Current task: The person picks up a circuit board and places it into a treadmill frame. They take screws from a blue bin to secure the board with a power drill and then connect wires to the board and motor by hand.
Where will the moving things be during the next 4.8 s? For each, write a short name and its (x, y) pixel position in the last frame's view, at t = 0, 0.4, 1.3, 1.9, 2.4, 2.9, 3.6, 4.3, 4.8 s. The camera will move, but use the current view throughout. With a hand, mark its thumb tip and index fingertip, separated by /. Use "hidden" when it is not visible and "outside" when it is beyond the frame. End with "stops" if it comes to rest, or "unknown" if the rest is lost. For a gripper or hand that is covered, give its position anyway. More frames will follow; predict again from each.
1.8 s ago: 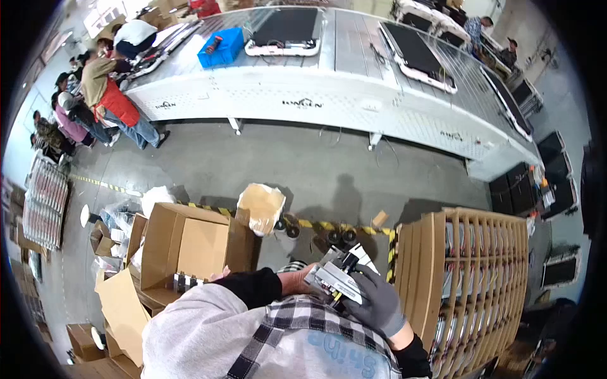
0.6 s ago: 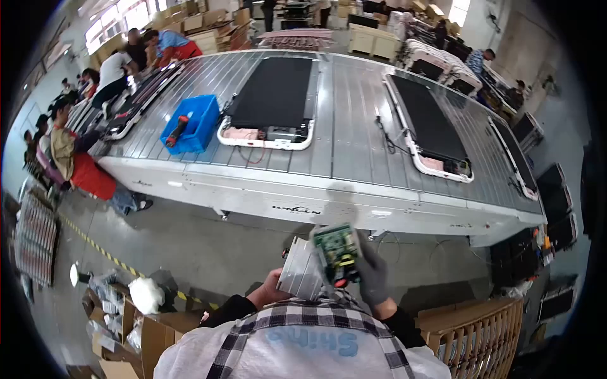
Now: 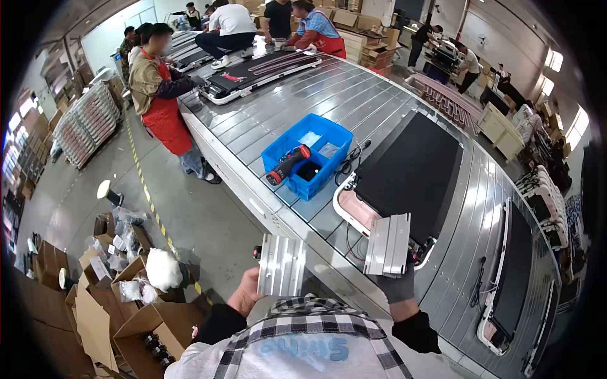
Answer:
green circuit board with aluminum heat sink: (391, 245) (385, 215) (391, 202) (353, 170) (355, 192) (349, 202) (357, 205) stops
green circuit board with aluminum heat sink: hidden hidden (381, 193) (338, 155) (319, 130) stops
pair of circuit boards with aluminum heat sinks: (281, 265) (268, 152) (337, 142) stops
blue and red cordless drill: (288, 164) (288, 164) (288, 164) (288, 164) (288, 164) (288, 164) (298, 158) (316, 155) (336, 149)
left hand: (261, 268)/(279, 265) (260, 138)/(267, 131) (343, 139)/(351, 124) (340, 144)/(344, 152) (318, 128)/(317, 122) (307, 121)/(303, 118) (296, 160)/(293, 168) (280, 149)/(282, 138) (295, 150)/(300, 149)
right hand: (413, 250)/(397, 239) (400, 218)/(388, 211) (389, 199)/(391, 198) (364, 153)/(361, 160) (357, 191)/(363, 184) (352, 201)/(356, 197) (331, 181)/(331, 177) (307, 154)/(305, 156) (324, 154)/(327, 152)

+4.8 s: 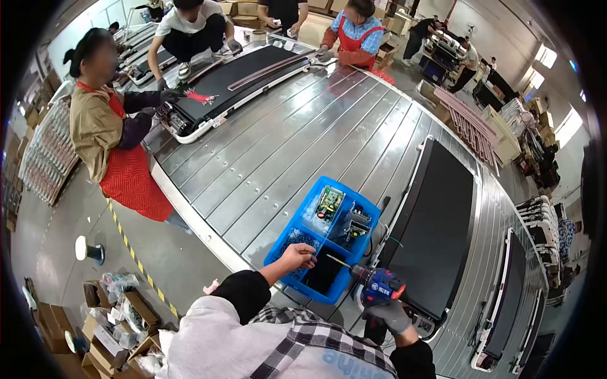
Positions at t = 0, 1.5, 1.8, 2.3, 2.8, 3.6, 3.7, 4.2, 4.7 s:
blue and red cordless drill: (379, 292) (421, 286) (420, 258) (420, 265) stops
red and black motor wires: (384, 332) (384, 332) (384, 332) (384, 332) (391, 339) (401, 335) (399, 334) (398, 335) (400, 322)
left hand: (311, 255)/(316, 252) (301, 249)/(300, 247) (307, 237)/(302, 234) (305, 238)/(305, 237) (390, 310)/(390, 309) (401, 336)/(401, 336) (399, 336)/(398, 336) (398, 337)/(397, 339) (392, 321)/(392, 319)
right hand: (368, 311)/(369, 301) (407, 293)/(418, 279) (420, 267)/(429, 255) (430, 329)/(430, 325) (404, 324)/(399, 328) (403, 341)/(401, 346) (401, 340)/(397, 345) (390, 361)/(388, 359) (409, 322)/(410, 320)

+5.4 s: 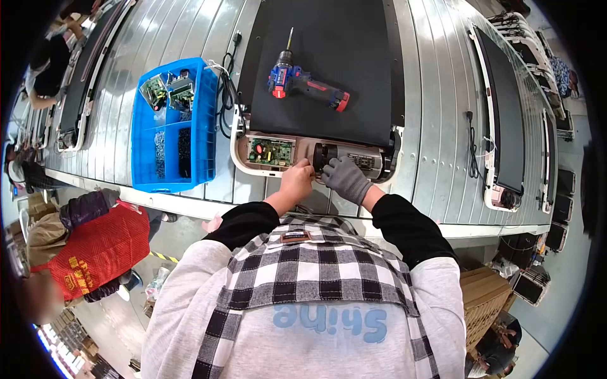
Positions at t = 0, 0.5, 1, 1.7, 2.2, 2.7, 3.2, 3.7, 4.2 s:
blue and red cordless drill: (300, 84) (300, 84) (296, 77) (366, 210) (350, 212) (322, 212) stops
right hand: (330, 180)/(330, 177) (326, 179)/(328, 177) (316, 103)/(314, 76) (358, 240)/(363, 220) (347, 243)/(353, 233) (336, 237)/(347, 219) (337, 236)/(348, 218) (338, 238)/(349, 212) (335, 234)/(347, 217)

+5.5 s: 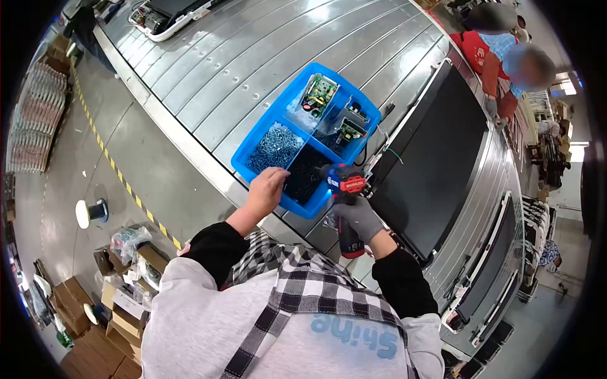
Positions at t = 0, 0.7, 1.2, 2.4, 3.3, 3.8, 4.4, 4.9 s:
blue and red cordless drill: (346, 194) (371, 198) (378, 210) (418, 309) (402, 281) (390, 273) (388, 272) (415, 291)
left hand: (283, 178)/(288, 174) (301, 161)/(308, 162) (293, 166)/(301, 162) (381, 251)/(383, 255) (366, 226)/(371, 217) (364, 224)/(371, 215) (364, 225)/(371, 215) (349, 223)/(353, 222)
right hand: (335, 209)/(334, 206) (360, 218)/(358, 210) (368, 234)/(365, 219) (401, 330)/(406, 312) (392, 299)/(392, 292) (385, 292)/(385, 287) (392, 285)/(397, 279) (400, 308)/(403, 292)

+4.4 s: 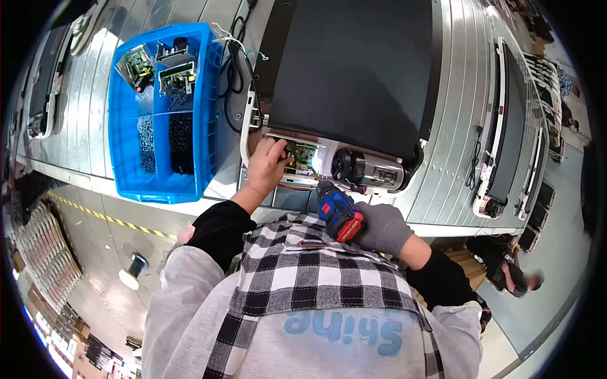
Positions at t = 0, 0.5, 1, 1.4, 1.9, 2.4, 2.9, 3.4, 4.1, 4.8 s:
blue and red cordless drill: (340, 214) (392, 231) (405, 252) (402, 270) (381, 262) (370, 249) (332, 183) (295, 157) (292, 157) (303, 162)
left hand: (287, 160)/(286, 144) (263, 168)/(271, 163) (287, 227)/(296, 215) (284, 240)/(300, 237) (270, 200)/(282, 206) (272, 177)/(285, 182) (277, 158)/(269, 151) (273, 162)/(267, 154) (271, 161)/(264, 151) (246, 182)/(250, 177)
right hand: (349, 234)/(360, 218) (375, 260)/(373, 238) (392, 277)/(390, 263) (392, 292)/(386, 280) (373, 282)/(364, 274) (368, 276)/(367, 248) (334, 218)/(330, 197) (302, 194)/(311, 182) (296, 192)/(304, 180) (309, 197)/(313, 184)

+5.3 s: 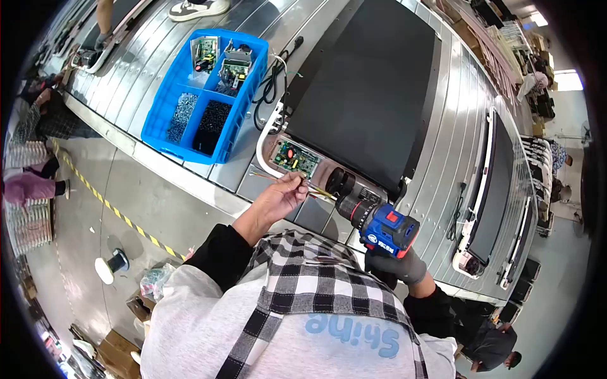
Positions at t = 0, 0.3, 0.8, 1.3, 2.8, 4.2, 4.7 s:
green circuit board with aluminum heat sink: (205, 54) (205, 54) (205, 54) (205, 54) (205, 54) (205, 54) (176, 80)
pair of circuit boards with aluminum heat sinks: (235, 67) (235, 67) (235, 67) (235, 67) (235, 67) (235, 67) (215, 86)
blue and red cordless drill: (385, 228) (391, 237) (376, 245) (360, 184) (388, 266) (293, 161) (361, 216)
blue four-compartment bin: (206, 95) (206, 95) (206, 95) (206, 95) (206, 95) (204, 91) (194, 121)
left hand: (297, 176)/(300, 176) (299, 181)/(304, 184) (307, 180)/(312, 185) (289, 180)/(298, 180) (318, 224)/(323, 233) (162, 129)/(135, 130) (175, 179)/(170, 176)
right hand: (371, 261)/(367, 236) (378, 270)/(374, 243) (372, 269)/(369, 247) (358, 205)/(358, 200) (382, 285)/(377, 275) (294, 183)/(307, 182) (353, 248)/(352, 228)

